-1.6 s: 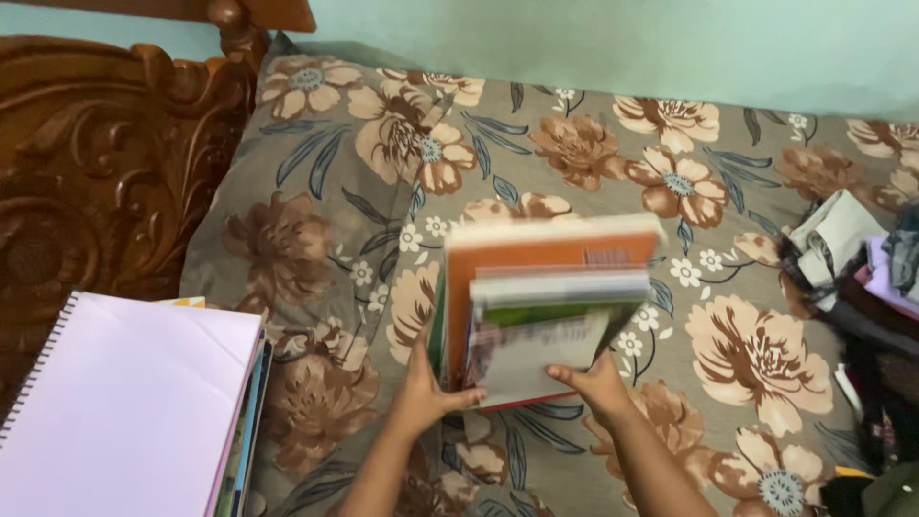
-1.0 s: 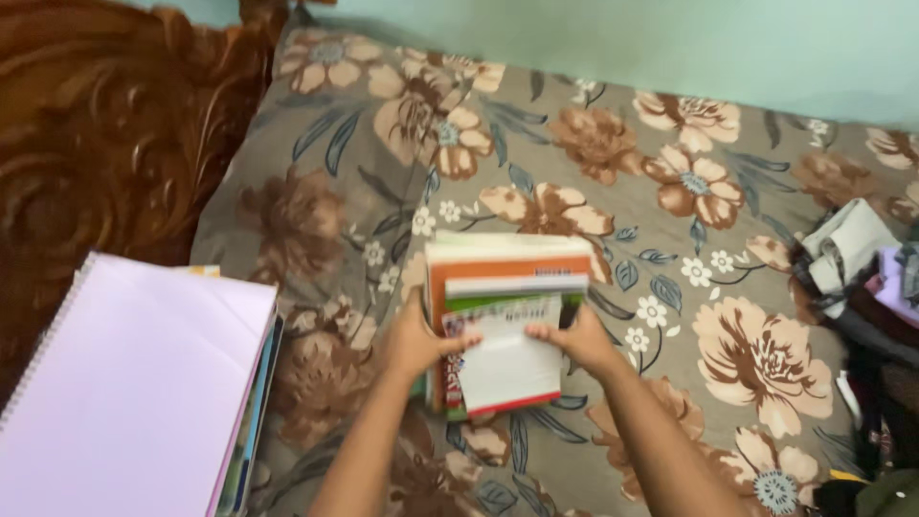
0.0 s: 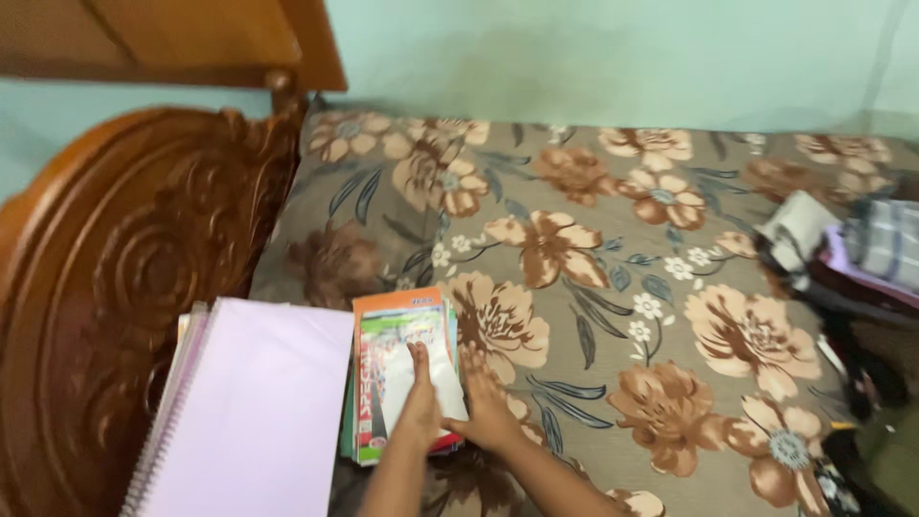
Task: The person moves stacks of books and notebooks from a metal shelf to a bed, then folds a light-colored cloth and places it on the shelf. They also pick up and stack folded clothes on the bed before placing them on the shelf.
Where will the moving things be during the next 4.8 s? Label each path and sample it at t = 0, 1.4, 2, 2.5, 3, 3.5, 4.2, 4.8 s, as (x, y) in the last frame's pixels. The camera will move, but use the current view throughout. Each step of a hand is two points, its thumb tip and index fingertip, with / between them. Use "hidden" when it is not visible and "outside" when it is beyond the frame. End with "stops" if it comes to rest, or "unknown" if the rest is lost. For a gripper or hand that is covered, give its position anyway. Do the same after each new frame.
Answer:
stack of books with white and orange covers: (404, 373) (562, 440) stops
folded olive green shirt: (890, 457) (890, 457) (890, 457) (819, 506) outside outside (832, 490) (703, 505)
left hand: (417, 354)/(416, 358) outside outside outside/(890, 490) outside outside outside outside
right hand: (448, 424)/(465, 353) outside outside outside outside outside outside outside

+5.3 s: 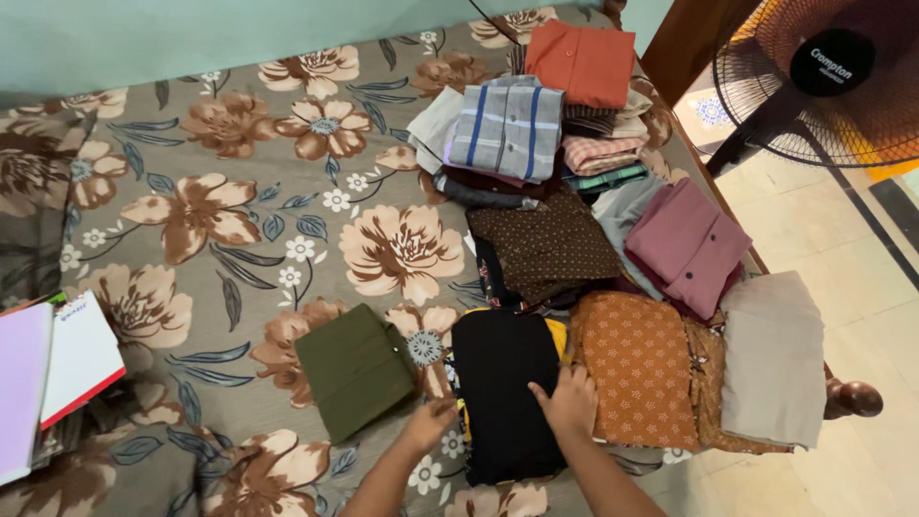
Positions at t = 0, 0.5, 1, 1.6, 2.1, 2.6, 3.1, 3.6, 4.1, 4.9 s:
stack of folded black, yellow and floral clothes: (508, 393) (520, 398) (513, 403) (527, 401) (519, 403) (523, 419) (526, 434) (485, 385) outside hidden
left hand: (462, 404)/(462, 393) (493, 412)/(476, 402) (496, 426)/(469, 398) (502, 421)/(466, 394) (532, 424)/(516, 404) (479, 415)/(473, 414) (508, 432)/(502, 432) (471, 375)/(450, 364) outside unknown
right hand: (531, 387)/(563, 368) (521, 409)/(499, 382) (545, 391)/(556, 358) (547, 371)/(551, 367) (502, 388)/(522, 377) (524, 417)/(527, 380) (536, 437)/(547, 405) (487, 380)/(495, 353) (94, 373)/(102, 266) unknown

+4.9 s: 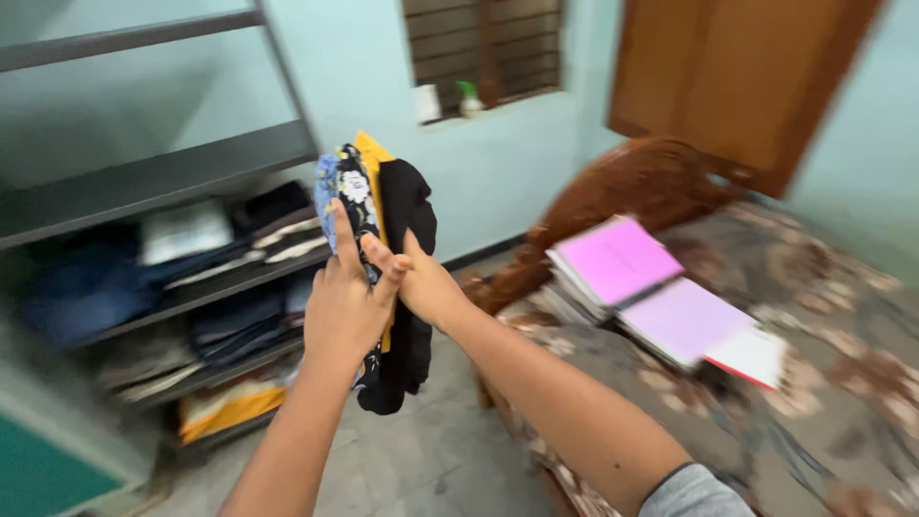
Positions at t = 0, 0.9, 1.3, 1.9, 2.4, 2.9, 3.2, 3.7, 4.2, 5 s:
stack of folded black, yellow and floral clothes: (376, 258) (317, 111) (351, 94) (240, 130) (228, 127) (237, 125) (232, 120) (235, 125) (239, 122) outside
left hand: (414, 260)/(332, 202) (365, 134)/(325, 65) (320, 117)/(299, 51) (241, 157)/(246, 163) (189, 149)/(180, 144) (241, 154)/(244, 151) (209, 152)/(199, 141) (227, 165)/(212, 119) (211, 148)/(214, 125) (258, 17)/(266, 4)
right hand: (377, 245)/(412, 225) (348, 148)/(344, 154) (318, 150)/(347, 136) (242, 152)/(229, 133) (247, 128)/(252, 108) (241, 136)/(235, 119) (261, 162)/(236, 120) (269, 153)/(238, 125) (260, 148)/(235, 117) (234, 67)/(258, 37)

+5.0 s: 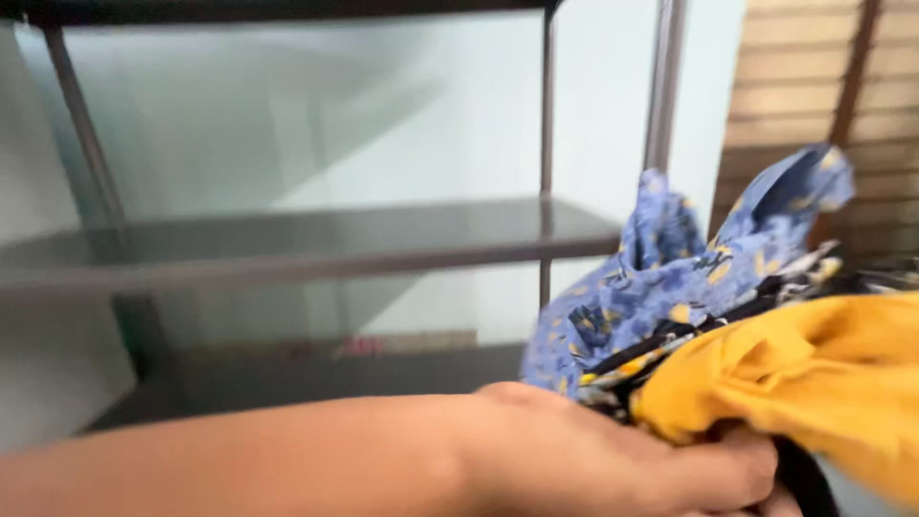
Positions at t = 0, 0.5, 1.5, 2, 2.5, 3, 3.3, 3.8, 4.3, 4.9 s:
stack of folded black, yellow and floral clothes: (732, 337) (502, 189) (463, 210) (486, 226) (490, 225) (497, 233) (497, 233) hidden hidden hidden
left hand: (683, 418)/(742, 406) (447, 227)/(460, 162) (389, 228)/(398, 194) (374, 191)/(382, 213) (406, 189)/(412, 215) (440, 234)/(387, 139) outside/(867, 299) unknown
right hand: (502, 394)/(571, 352) (535, 235)/(505, 179) (508, 193)/(520, 175) (475, 140)/(478, 154) (468, 184)/(477, 174) (643, 302)/(647, 230) outside unknown

